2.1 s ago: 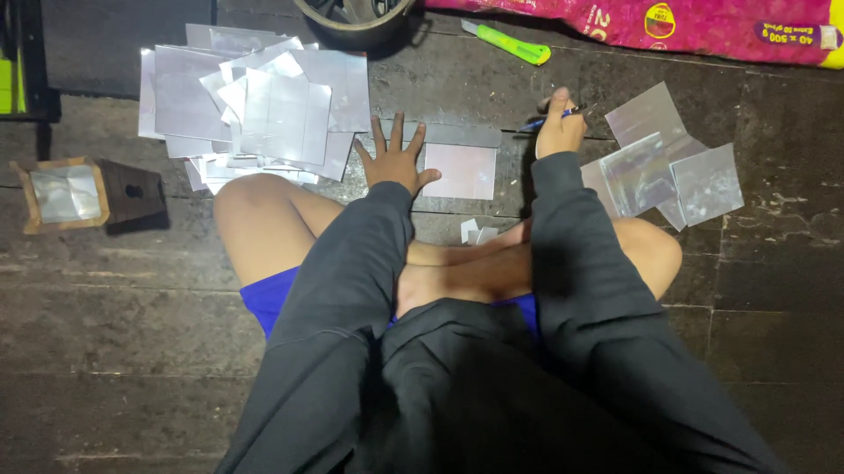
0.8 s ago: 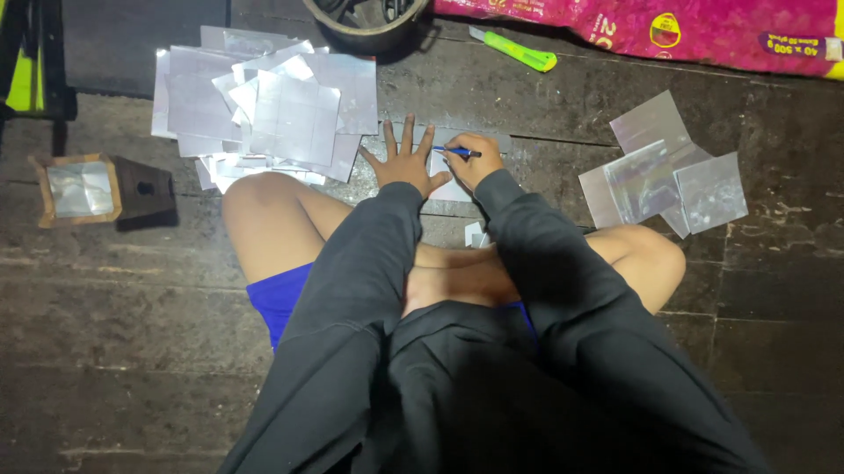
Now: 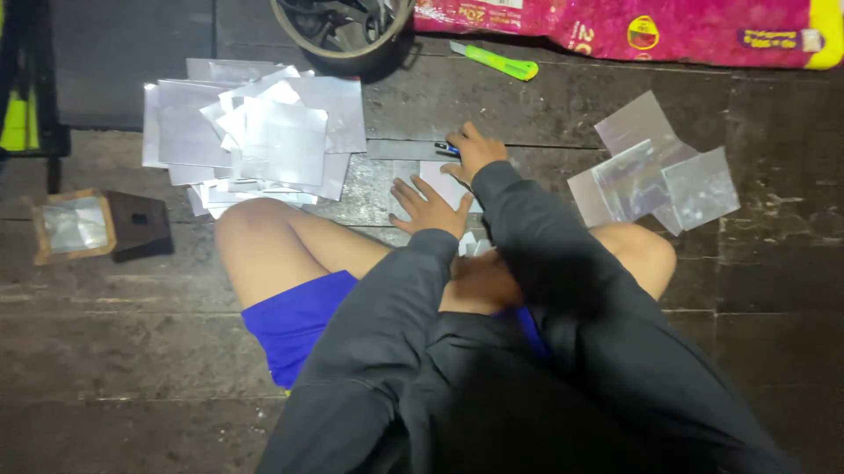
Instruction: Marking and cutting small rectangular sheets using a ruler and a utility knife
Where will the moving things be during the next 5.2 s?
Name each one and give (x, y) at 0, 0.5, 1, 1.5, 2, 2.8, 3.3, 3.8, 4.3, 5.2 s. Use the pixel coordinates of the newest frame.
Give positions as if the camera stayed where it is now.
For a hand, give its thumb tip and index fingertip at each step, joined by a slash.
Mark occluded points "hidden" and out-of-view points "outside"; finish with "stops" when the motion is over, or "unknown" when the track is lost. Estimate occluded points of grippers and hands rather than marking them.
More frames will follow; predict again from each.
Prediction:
blue pen: (448, 149) (531, 120) (636, 126) (681, 104) (620, 111) (524, 122) (422, 156) (476, 134) (491, 135) (439, 160)
metal ruler: (425, 150) (513, 113) (518, 116) (518, 116) (518, 116) (513, 119) (414, 158) (421, 151) (425, 144) (418, 145)
small shiny square sheet: (450, 180) (447, 171) (262, 140) (263, 148) stops
small shiny square sheet: (636, 126) (636, 126) (636, 126) (636, 126) (602, 64) (437, 174) stops
left hand: (468, 194)/(413, 177) (430, 194)/(390, 154) (231, 146)/(189, 120) (320, 165)/(303, 144) (415, 167)/(409, 150) (421, 191)/(392, 183) (420, 188)/(394, 184) (424, 186)/(390, 149) (419, 179)/(384, 139) (415, 181)/(383, 139)
right hand: (446, 169)/(450, 140) (521, 146)/(536, 123) (599, 147)/(659, 112) (656, 129)/(677, 111) (631, 95)/(644, 89) (515, 144)/(529, 123) (432, 174)/(426, 152) (456, 164)/(481, 140) (468, 154)/(492, 138) (426, 161)/(423, 156)

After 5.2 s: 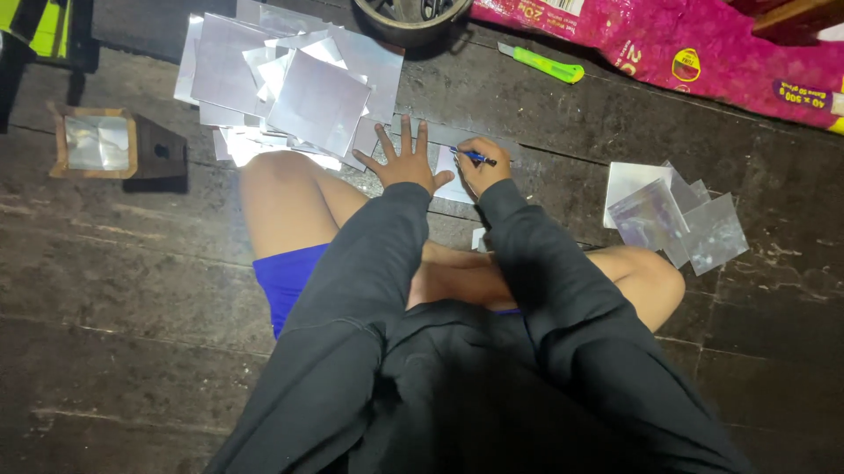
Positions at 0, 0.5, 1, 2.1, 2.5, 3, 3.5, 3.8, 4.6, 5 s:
blue pen: (473, 157) (462, 150) (510, 146) (518, 152) (544, 144) (493, 160) (499, 136) (556, 143) (478, 154) (488, 152)
metal ruler: (454, 138) (454, 138) (454, 138) (511, 141) (535, 116) (463, 157) (450, 139) (465, 139) stops
left hand: (445, 172)/(422, 124) (442, 173)/(424, 123) (450, 170)/(425, 122) (449, 155)/(425, 148) (448, 195)/(441, 202) (465, 193)/(465, 204) (449, 182)/(453, 160) (458, 174)/(456, 135) stops
right hand: (460, 155)/(459, 150) (451, 149)/(449, 146) (509, 153)/(505, 135) (505, 160)/(518, 162) (527, 151)/(536, 148) (493, 179)/(494, 156) (488, 160)/(504, 138) (583, 118)/(561, 121) (465, 154)/(468, 148) (482, 155)/(483, 151)

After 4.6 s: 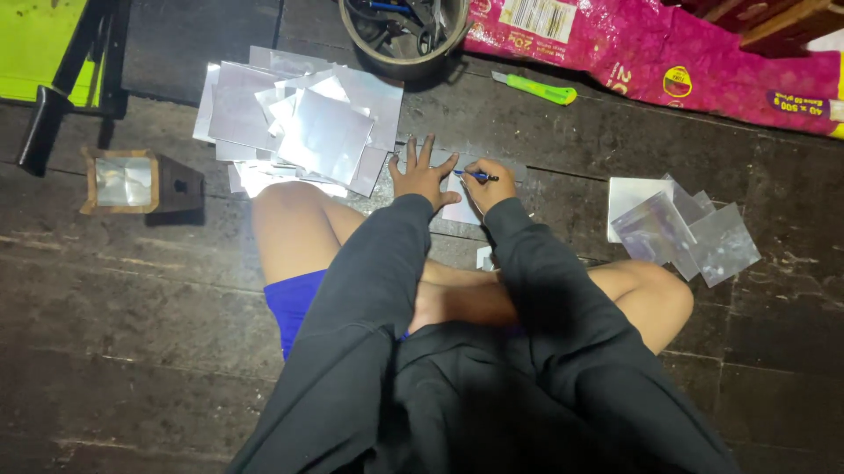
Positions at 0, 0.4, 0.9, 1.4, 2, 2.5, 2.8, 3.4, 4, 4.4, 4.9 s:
blue pen: (477, 175) (487, 173) (482, 163) (544, 175) (535, 164) (550, 157) (485, 175) (495, 167) (522, 174) (522, 172) (547, 158)
metal ruler: (462, 161) (462, 161) (456, 159) (537, 153) (528, 149) (545, 132) (467, 171) stops
small shiny square sheet: (464, 194) (464, 194) (464, 194) (477, 185) (481, 214) (478, 191) (476, 192) (478, 198) stops
left hand: (458, 198)/(456, 157) (458, 197)/(456, 156) (458, 197)/(441, 146) (458, 194)/(438, 170) (448, 207)/(431, 194) (456, 216)/(435, 212) (449, 213)/(436, 212) (457, 209)/(455, 175) (455, 202)/(453, 164) stops
right hand: (465, 176)/(467, 170) (482, 177)/(483, 173) (478, 181)/(481, 150) (525, 190)/(550, 176) (523, 165)/(528, 165) (529, 164)/(543, 141) (486, 195)/(486, 166) (489, 179)/(497, 161) (512, 189)/(525, 169) (505, 189)/(525, 170) (554, 150)/(542, 155)

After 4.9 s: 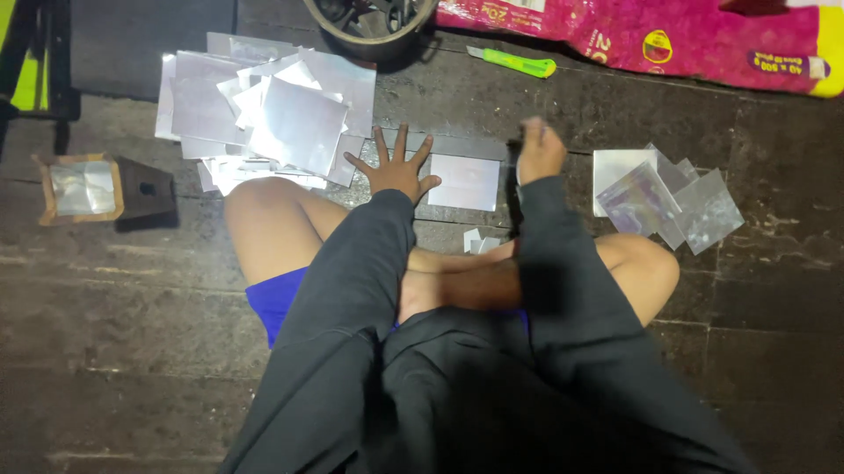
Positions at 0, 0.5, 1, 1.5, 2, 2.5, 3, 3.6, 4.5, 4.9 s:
blue pen: (527, 129) (456, 161) (490, 161) (457, 148) (530, 149) (509, 150) (537, 146) (464, 155) (513, 145) (460, 157)
metal ruler: (446, 146) (446, 146) (446, 146) (433, 133) (523, 137) (489, 142) (516, 132) (435, 149) (441, 144) (441, 144)
small shiny square sheet: (464, 176) (464, 176) (464, 176) (456, 170) (457, 165) (446, 160) (455, 175) stops
left hand: (437, 177)/(429, 140) (437, 178)/(430, 142) (438, 176)/(430, 140) (449, 190)/(415, 163) (454, 188)/(418, 162) (414, 158)/(410, 157) (441, 202)/(433, 206) (464, 223)/(451, 227) (434, 176)/(430, 140) (434, 177)/(428, 139)
right hand: (534, 120)/(523, 127) (445, 164)/(446, 158) (479, 163)/(480, 158) (451, 165)/(453, 130) (508, 155)/(528, 153) (490, 151)/(498, 154) (514, 145)/(524, 149) (464, 164)/(465, 152) (513, 126)/(509, 138) (451, 161)/(452, 155)

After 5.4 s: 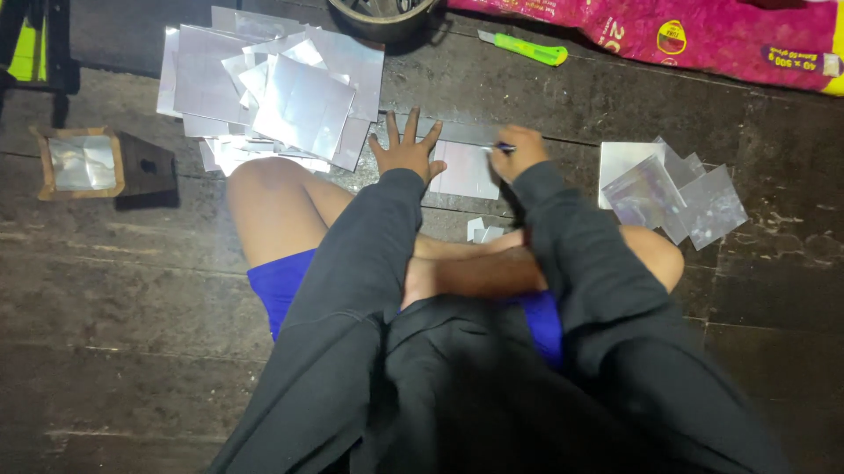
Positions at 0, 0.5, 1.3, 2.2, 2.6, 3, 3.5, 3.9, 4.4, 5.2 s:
blue pen: (501, 147) (476, 140) (656, 177) (538, 159) (572, 134) (494, 146) (507, 130) (516, 150) (465, 146) (487, 143)
metal ruler: (448, 133) (438, 133) (547, 130) (547, 130) (544, 121) (465, 142) (457, 133) (460, 136) stops
small shiny square sheet: (466, 165) (463, 170) (288, 78) (305, 87) stops
small iridescent square sheet: (644, 194) (644, 194) (639, 189) (486, 166) (473, 166) stops
left hand: (442, 164)/(438, 126) (486, 202)/(442, 163) (286, 109)/(247, 77) (449, 177)/(440, 162) (443, 179)/(432, 176) (446, 176)/(428, 173) (456, 171)/(444, 129) (453, 175)/(441, 126) (450, 175)/(440, 128) (458, 179)/(427, 153)
right hand: (494, 151)/(497, 149) (473, 155)/(481, 130) (628, 207)/(661, 166) (508, 163)/(522, 163) (551, 151)/(572, 132) (481, 164)/(492, 142) (492, 128)/(502, 131) (504, 148)/(509, 144) (458, 149)/(457, 143) (484, 151)/(496, 142)

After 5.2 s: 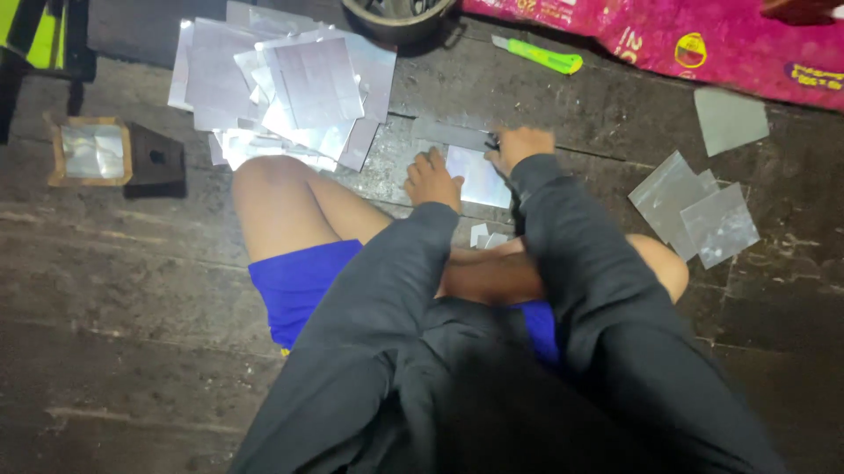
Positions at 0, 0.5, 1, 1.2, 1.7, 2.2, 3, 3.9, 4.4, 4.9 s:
blue pen: (493, 142) (558, 142) (564, 131) (561, 132) (472, 145) (519, 128) (473, 143) (480, 134) (531, 154) (529, 142)
metal ruler: (468, 137) (538, 128) (542, 114) (536, 118) (446, 141) (462, 129) (457, 131) (442, 131) (520, 147) (509, 129)
left hand: (463, 178)/(432, 150) (455, 176)/(436, 154) (444, 185)/(438, 187) (465, 193)/(457, 199) (477, 191)/(460, 210) (453, 163)/(451, 128) (451, 163)/(449, 128) (478, 196)/(438, 162) (458, 177)/(434, 148) (470, 194)/(463, 200)
right hand: (490, 151)/(502, 142) (529, 138)/(537, 151) (535, 127)/(540, 135) (533, 133)/(540, 138) (465, 162)/(474, 139) (501, 129)/(517, 123) (467, 144)/(472, 142) (476, 151)/(482, 127) (517, 156)/(534, 149) (512, 152)/(526, 135)

